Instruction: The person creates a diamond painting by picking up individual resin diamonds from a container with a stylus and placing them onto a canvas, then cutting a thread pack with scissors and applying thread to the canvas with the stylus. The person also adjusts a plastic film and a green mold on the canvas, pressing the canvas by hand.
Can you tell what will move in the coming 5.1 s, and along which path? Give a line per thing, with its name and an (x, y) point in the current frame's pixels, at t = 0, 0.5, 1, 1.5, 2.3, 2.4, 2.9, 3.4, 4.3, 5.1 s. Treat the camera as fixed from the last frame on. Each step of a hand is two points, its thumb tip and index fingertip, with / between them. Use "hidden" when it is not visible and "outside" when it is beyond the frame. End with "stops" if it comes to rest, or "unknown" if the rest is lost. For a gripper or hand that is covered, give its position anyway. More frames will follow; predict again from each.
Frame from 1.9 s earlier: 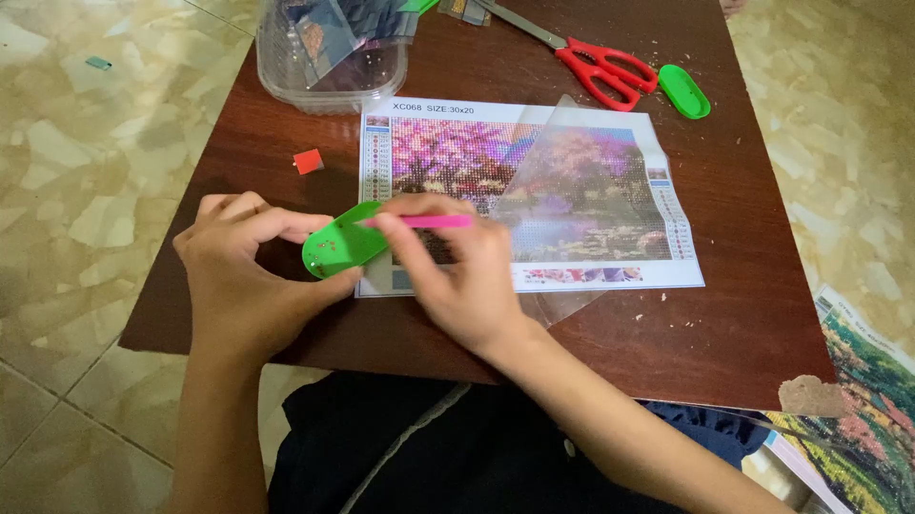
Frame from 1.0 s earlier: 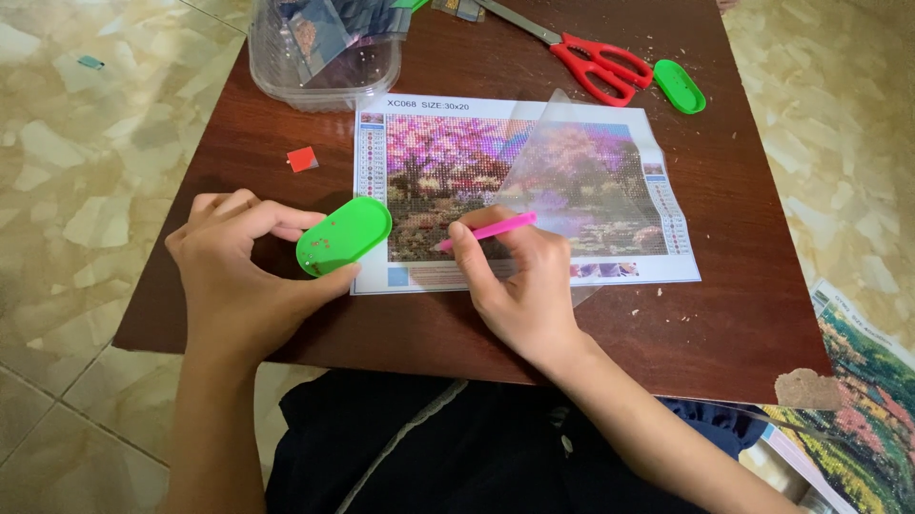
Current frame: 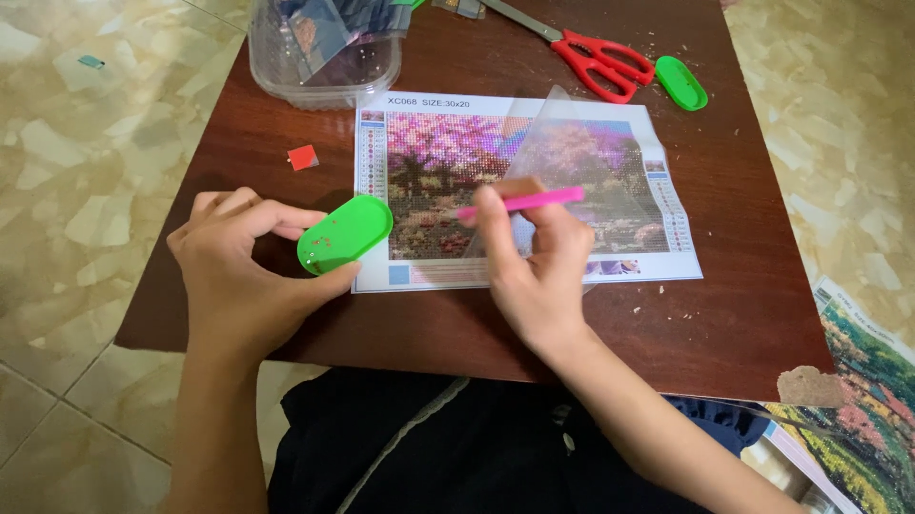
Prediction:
pink stylus pen: (519, 203) (486, 226) (480, 226) (499, 202) (472, 222) (472, 222) (472, 223) (474, 222) (482, 218) (394, 220)
right hand: (484, 200)/(474, 199) (454, 226)/(456, 230) (449, 230)/(451, 230) (463, 202)/(456, 198) (443, 224)/(442, 236) (443, 224)/(446, 232) (446, 226)/(445, 233) (447, 225)/(447, 232) (453, 220)/(455, 226) (362, 228)/(360, 223)

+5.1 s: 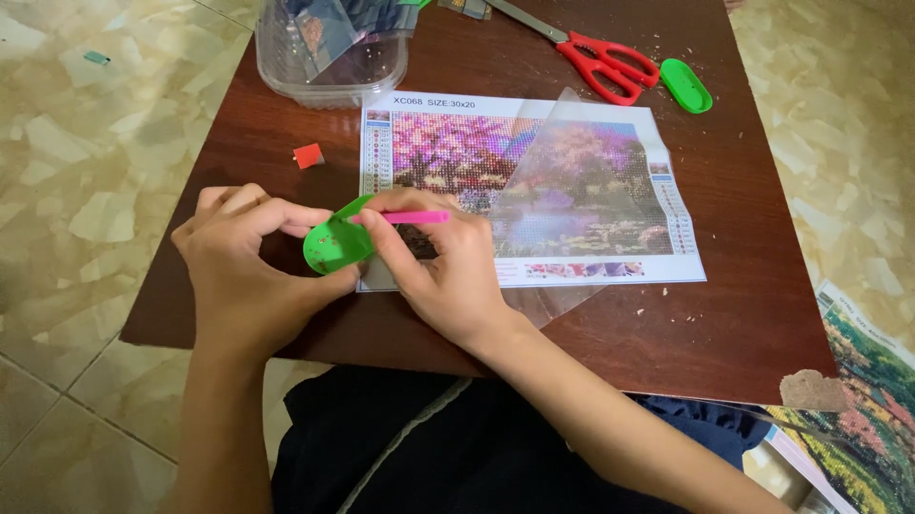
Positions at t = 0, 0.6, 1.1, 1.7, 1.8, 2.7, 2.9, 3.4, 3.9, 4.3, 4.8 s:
pink stylus pen: (400, 217) (494, 202) (476, 230) (473, 229) (484, 220) (375, 236) (379, 233) (464, 226) (457, 230) (475, 219) (385, 248)
left hand: (352, 271)/(329, 228) (352, 262)/(329, 231) (352, 264)/(329, 230) (353, 264)/(330, 231) (354, 266)/(331, 236) (352, 265)/(320, 237) (354, 263)/(315, 244) (352, 266)/(328, 235) (353, 267)/(329, 236) (353, 268)/(329, 237) (353, 261)/(321, 230)
right hand: (369, 224)/(367, 220) (457, 202)/(444, 211) (448, 235)/(441, 248) (443, 236)/(436, 249) (449, 221)/(445, 225) (339, 245)/(340, 239) (345, 240)/(346, 233) (433, 229)/(432, 226) (427, 236)/(424, 237) (440, 217)/(436, 220) (350, 256)/(353, 255)

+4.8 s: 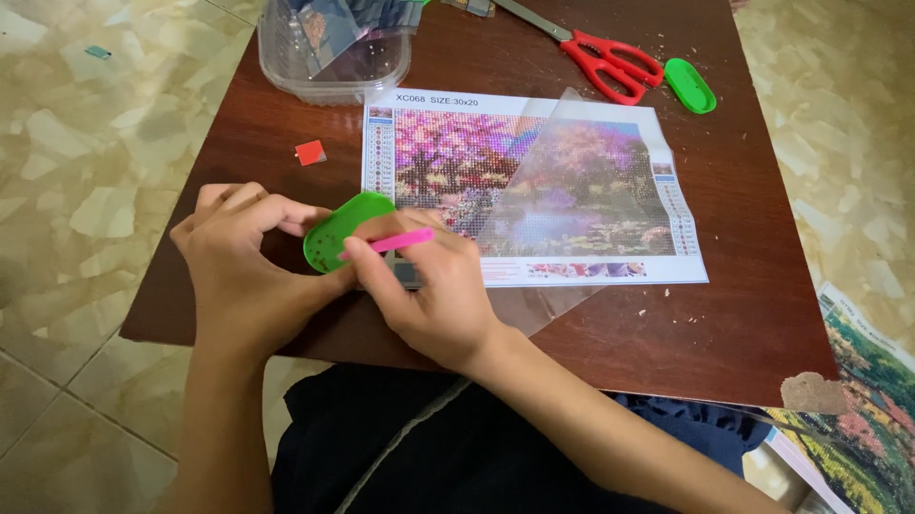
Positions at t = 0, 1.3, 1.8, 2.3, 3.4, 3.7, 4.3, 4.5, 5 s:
pink stylus pen: (389, 244) (497, 217) (486, 230) (482, 230) (480, 226) (474, 228) (460, 223) (469, 224) (474, 230)
right hand: (354, 252)/(357, 251) (463, 216)/(452, 227) (453, 235)/(448, 245) (452, 237)/(448, 246) (450, 230)/(445, 240) (444, 234)/(441, 245) (433, 234)/(433, 235) (437, 233)/(438, 228) (444, 235)/(443, 241)

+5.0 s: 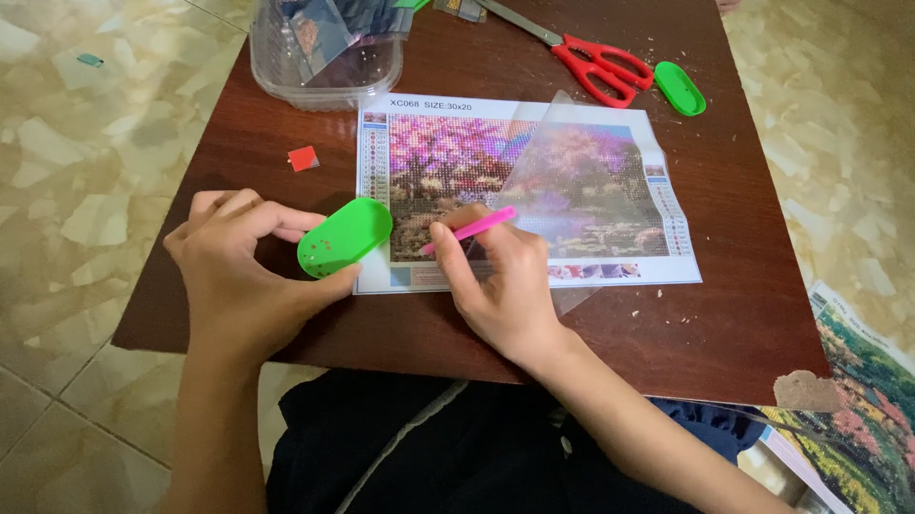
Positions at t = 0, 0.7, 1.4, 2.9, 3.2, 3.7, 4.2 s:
pink stylus pen: (467, 231) (447, 213) (451, 200) (456, 206) (445, 211) stops
right hand: (437, 236)/(436, 242) (421, 229)/(428, 235) (423, 222)/(425, 222) (427, 217)/(427, 224) (419, 225)/(421, 229) stops

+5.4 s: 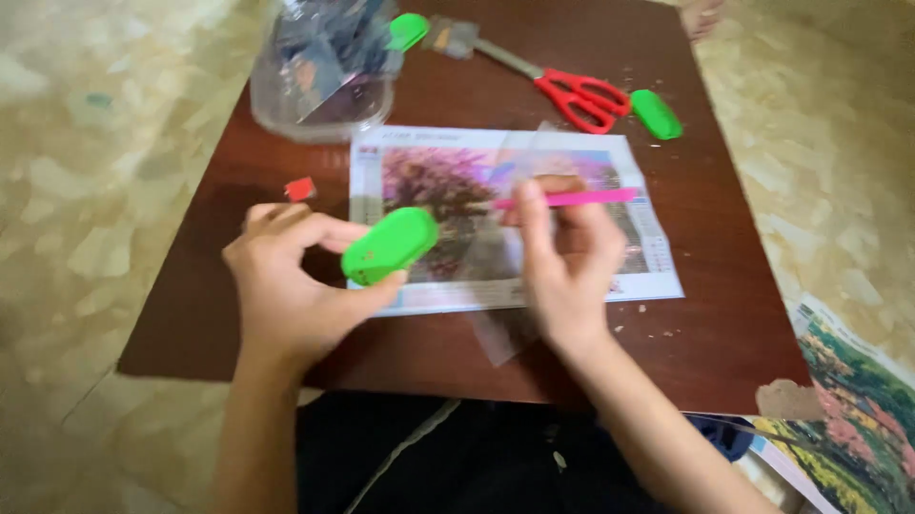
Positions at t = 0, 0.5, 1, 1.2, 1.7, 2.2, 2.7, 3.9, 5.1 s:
green oval plastic tray: (390, 246) (482, 217) (528, 226) (549, 240) (549, 240) (397, 202) (364, 220) (366, 228) (342, 216)
pink stylus pen: (560, 200) (683, 208) (676, 207) (659, 207) (656, 215) (623, 198) (497, 219) (478, 234) (567, 223)
left hand: (388, 274)/(365, 241) (491, 246)/(465, 207) (534, 255)/(515, 214) (556, 265)/(532, 230) (555, 266)/(534, 234) (407, 221)/(378, 199) (375, 239)/(343, 219) (378, 248)/(346, 228) (354, 238)/(317, 219)
right hand: (527, 195)/(520, 198) (650, 187)/(630, 198) (638, 190)/(621, 207) (627, 196)/(611, 216) (625, 204)/(607, 223) (583, 187)/(566, 206) (464, 230)/(467, 226) (450, 240)/(446, 253) (534, 246)/(544, 204)

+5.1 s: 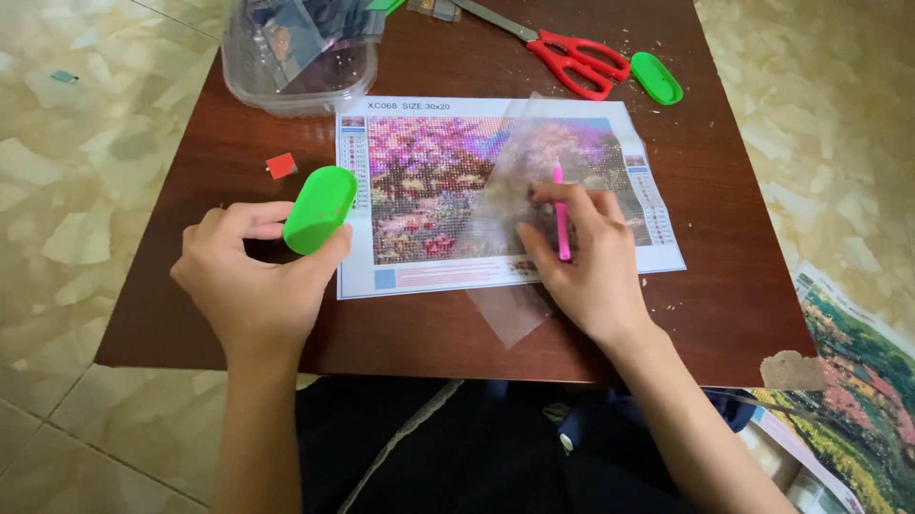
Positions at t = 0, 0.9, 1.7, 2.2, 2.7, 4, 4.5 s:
green oval plastic tray: (320, 210) (361, 235) (372, 243) (369, 248) (329, 217) stops
pink stylus pen: (560, 213) (439, 240) (430, 217) (417, 221) (476, 183) (451, 203) (453, 202)
left hand: (335, 234)/(293, 214) (366, 263)/(339, 236) (379, 269)/(356, 240) (383, 270)/(357, 241) (342, 236)/(306, 217) (335, 240)/(301, 217) (336, 243)/(302, 219)
right hand: (526, 237)/(535, 192) (409, 242)/(403, 241) (399, 214)/(400, 220) (383, 220)/(390, 224) (447, 181)/(443, 193) (420, 204)/(422, 217) (423, 202)/(419, 216)

